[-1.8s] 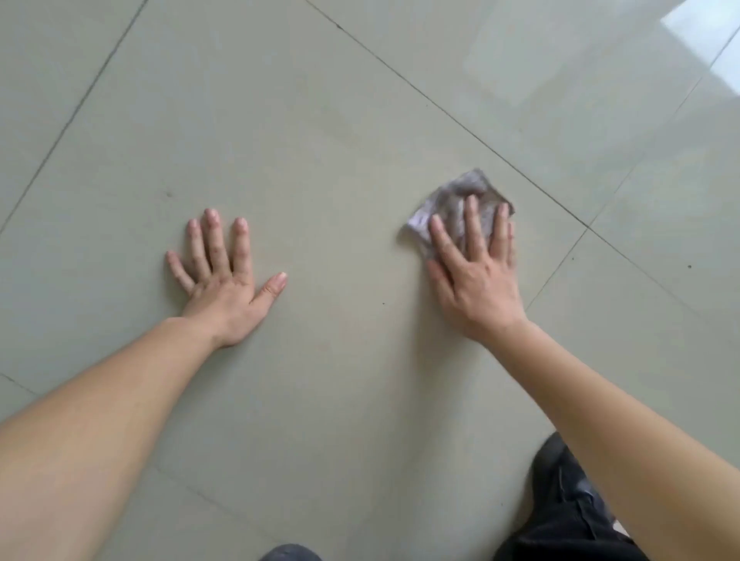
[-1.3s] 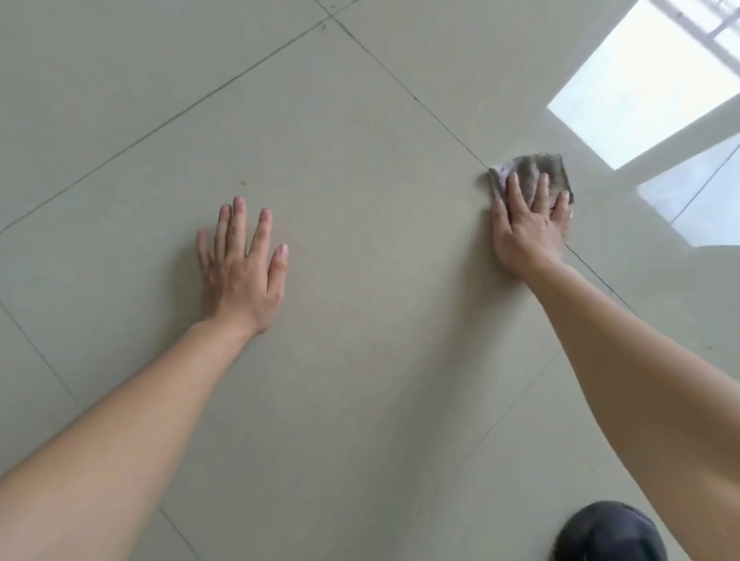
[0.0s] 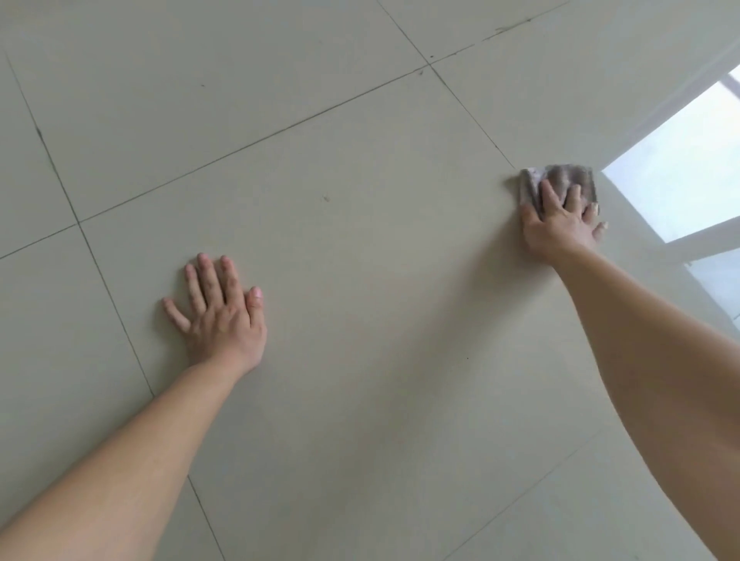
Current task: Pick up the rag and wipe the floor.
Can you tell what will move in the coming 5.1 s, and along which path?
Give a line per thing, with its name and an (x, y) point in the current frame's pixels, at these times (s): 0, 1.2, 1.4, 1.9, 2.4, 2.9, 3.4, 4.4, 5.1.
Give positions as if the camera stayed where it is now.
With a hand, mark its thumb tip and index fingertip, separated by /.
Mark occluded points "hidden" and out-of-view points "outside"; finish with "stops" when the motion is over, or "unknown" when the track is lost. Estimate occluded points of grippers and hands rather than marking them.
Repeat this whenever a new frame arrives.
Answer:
small grey rag: (558, 191) (339, 169) (477, 127) (269, 138) (377, 110) (192, 259) (706, 281) (460, 55) (573, 219)
left hand: (248, 290)/(218, 263) (253, 277)/(213, 254) (252, 238)/(194, 211) (254, 243)/(200, 214) (224, 231)/(201, 215) (107, 317)/(79, 302) (444, 251)/(433, 211) (399, 201)/(369, 171) (409, 215)/(373, 183)
right hand: (524, 201)/(543, 184) (340, 200)/(334, 175) (454, 148)/(467, 129) (278, 163)/(261, 150) (357, 131)/(364, 111) (212, 295)/(194, 272) (668, 295)/(685, 275) (437, 79)/(440, 60) (557, 248)/(555, 223)

